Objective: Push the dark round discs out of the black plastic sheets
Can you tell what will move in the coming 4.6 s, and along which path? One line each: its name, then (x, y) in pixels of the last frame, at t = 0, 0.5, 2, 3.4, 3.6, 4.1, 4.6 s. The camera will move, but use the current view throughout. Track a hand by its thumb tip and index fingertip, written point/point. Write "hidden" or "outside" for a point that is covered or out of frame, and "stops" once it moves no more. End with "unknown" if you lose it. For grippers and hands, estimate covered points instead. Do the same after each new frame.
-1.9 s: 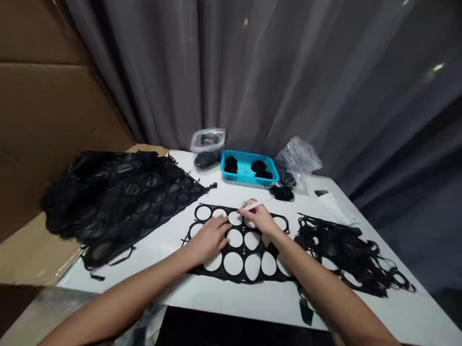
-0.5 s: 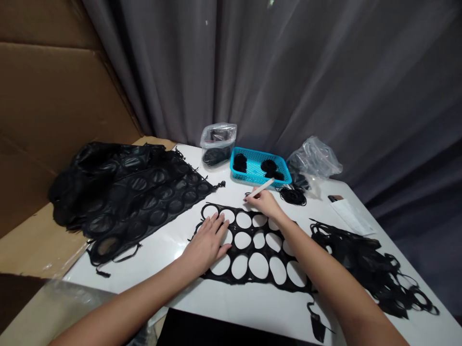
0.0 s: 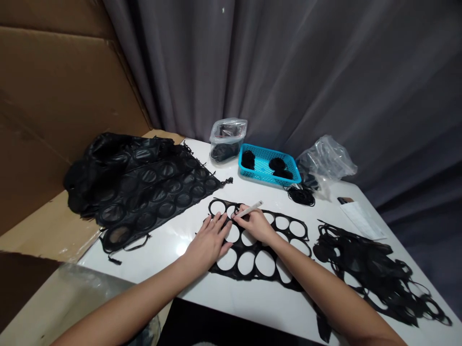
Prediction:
white craft knife: (249, 210) (246, 214) (247, 183) (224, 251) (246, 191) (249, 234) (244, 249)
bunch of black rubber rings: (239, 210) (238, 204) (239, 182) (211, 228) (237, 191) (227, 232) (228, 232)
left hand: (230, 241)/(232, 222) (229, 242)/(232, 224) (219, 242)/(222, 228) (211, 261)/(214, 244) (211, 261)/(213, 244) (227, 262)/(229, 244) (226, 262)/(229, 245)
right hand: (234, 216)/(241, 221) (243, 207)/(240, 210) (245, 181)/(244, 186) (216, 234)/(213, 238) (241, 190)/(242, 196) (233, 239)/(239, 245) (230, 246)/(230, 251)

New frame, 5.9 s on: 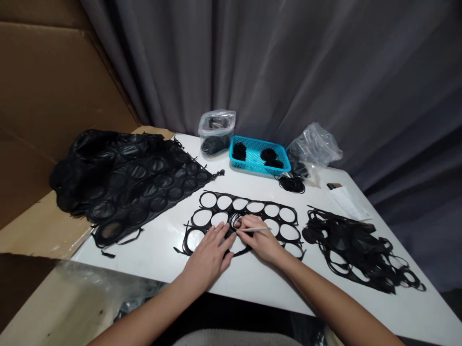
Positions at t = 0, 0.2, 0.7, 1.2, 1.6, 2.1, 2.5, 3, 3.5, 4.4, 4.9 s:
white craft knife: (253, 230) (248, 249) (278, 187) (284, 218) (290, 236) (282, 218) (287, 218) (255, 251) (263, 208) (232, 246) (231, 260)
black sheet with empty round holes: (243, 226) (244, 226) (244, 227) (253, 232) (249, 227) (244, 226) (243, 226) (245, 229) (243, 224) (244, 231) (244, 231)
bunch of black rubber rings: (236, 222) (236, 222) (257, 195) (264, 233) (268, 243) (264, 233) (267, 230) (248, 241) (269, 198) (222, 245) (219, 243)
left hand: (230, 251)/(237, 234) (229, 251)/(236, 233) (234, 243)/(239, 224) (262, 235)/(273, 207) (252, 244)/(257, 232) (248, 268)/(260, 249) (231, 261)/(237, 252) (230, 275)/(236, 258) (228, 274)/(236, 260) (214, 285)/(217, 264) (212, 282)/(217, 265)
right hand: (239, 230)/(245, 236) (238, 236)/(236, 240) (260, 195)/(270, 198) (271, 239)/(274, 231) (283, 244)/(283, 242) (263, 221)/(272, 226) (265, 220)/(276, 226) (239, 252)/(246, 260) (264, 212)/(259, 213) (218, 255)/(227, 261) (225, 246)/(221, 248)

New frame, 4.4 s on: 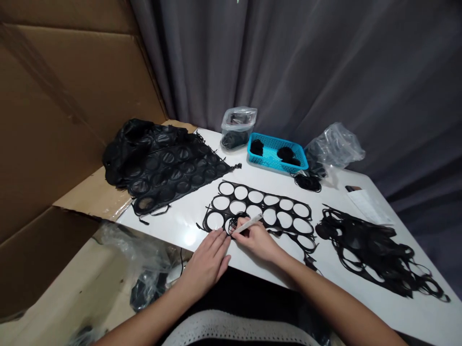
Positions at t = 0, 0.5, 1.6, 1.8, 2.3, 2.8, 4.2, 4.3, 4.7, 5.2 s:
white craft knife: (247, 225) (245, 237) (231, 222) (231, 229) (253, 183) (304, 166) (329, 157) (326, 157) (330, 146) (331, 146)
bunch of black rubber rings: (238, 223) (235, 222) (214, 221) (213, 221) (243, 177) (265, 183) (282, 157) (282, 157) (289, 149) (288, 148)
left hand: (229, 256)/(232, 238) (227, 253)/(232, 239) (215, 256)/(222, 241) (214, 256)/(221, 241) (212, 255)/(218, 243) (270, 197)/(277, 155) (270, 130)/(287, 134) (272, 130)/(289, 133) (271, 131)/(288, 133) (276, 136)/(279, 135)
right hand: (234, 231)/(241, 236) (240, 225)/(236, 226) (218, 230)/(224, 235) (218, 231)/(224, 237) (244, 182)/(245, 188) (275, 178)/(286, 182) (318, 167)/(316, 170) (315, 166)/(313, 170) (331, 152)/(325, 158) (321, 144)/(320, 151)

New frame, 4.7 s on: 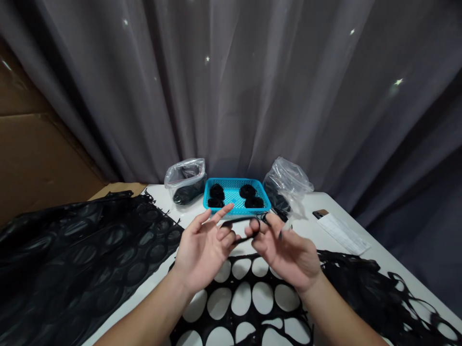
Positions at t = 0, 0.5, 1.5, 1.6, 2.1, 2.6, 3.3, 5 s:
white craft knife: (279, 231) (282, 220) (265, 193) (264, 194) (287, 205) (367, 300) outside hidden
bunch of black rubber rings: (239, 229) (240, 221) (256, 203) (255, 203) (259, 201) stops
black sheet with dark round discs: hidden hidden hidden hidden (84, 277) (104, 262) (122, 251) (79, 285)
left hand: (213, 209)/(234, 205) (220, 213)/(228, 204) (187, 243)/(188, 241) (185, 242)/(185, 239) (164, 237)/(167, 232) (146, 240)/(141, 233) (145, 232)/(141, 230) (130, 244)/(123, 248)
right hand: (281, 246)/(280, 247) (270, 222)/(273, 225) (257, 201)/(259, 204) (257, 202)/(259, 204) (267, 211)/(270, 213) (320, 279)/(331, 294) (369, 338)/(364, 345) unknown

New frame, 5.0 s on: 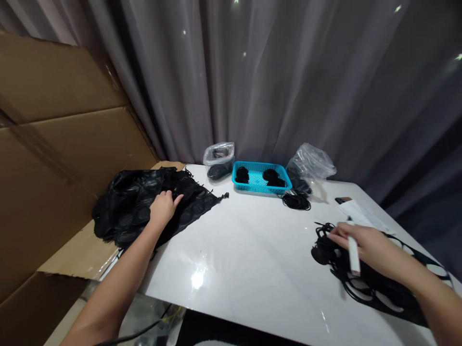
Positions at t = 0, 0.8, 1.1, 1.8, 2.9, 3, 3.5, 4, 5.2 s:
white craft knife: hidden (270, 272) (284, 246) (300, 215) (311, 220) (311, 220) (299, 236) (326, 247) (336, 274)
black sheet with dark round discs: (155, 211) (202, 258) (248, 293) (249, 246) (246, 240) stops
bunch of dark round discs: hidden hidden hidden hidden hidden hidden (298, 223) (307, 247) (312, 274)
left hand: (181, 195)/(176, 197) (203, 254)/(192, 248) (192, 266)/(176, 271) (224, 210)/(221, 206) (288, 253)/(291, 234) (288, 253)/(291, 233) (287, 253)/(291, 233) (287, 275)/(298, 256) (289, 298)/(305, 280)

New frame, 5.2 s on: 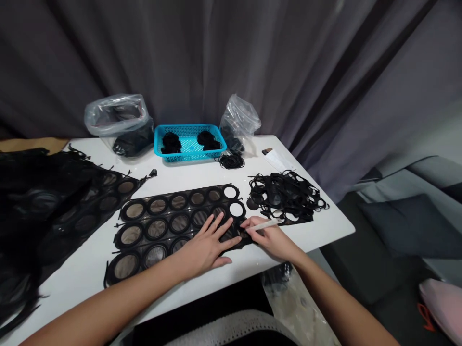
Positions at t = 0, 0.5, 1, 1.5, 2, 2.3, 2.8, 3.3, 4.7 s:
white craft knife: (263, 225) (261, 227) (267, 225) (261, 234) (307, 202) (270, 231) (268, 236) (260, 228) (244, 204)
bunch of dark round discs: (246, 234) (247, 234) (254, 230) (252, 234) (299, 204) hidden hidden hidden hidden
dark round disc: hidden hidden hidden hidden hidden hidden hidden (235, 238) (236, 213)
left hand: (231, 262)/(242, 240) (231, 262)/(244, 242) (230, 262)/(244, 243) (230, 260)/(243, 243) (236, 258)/(242, 235) (232, 259)/(244, 241) (232, 257)/(245, 240) (223, 271)/(238, 252) (217, 268)/(223, 238)
right hand: (249, 227)/(246, 231) (248, 234)/(247, 237) (251, 227)/(248, 230) (249, 234)/(243, 235) (292, 196)/(291, 199) (254, 229)/(255, 236) (251, 235)/(252, 242) (243, 229)/(244, 236) (234, 206)/(229, 209)

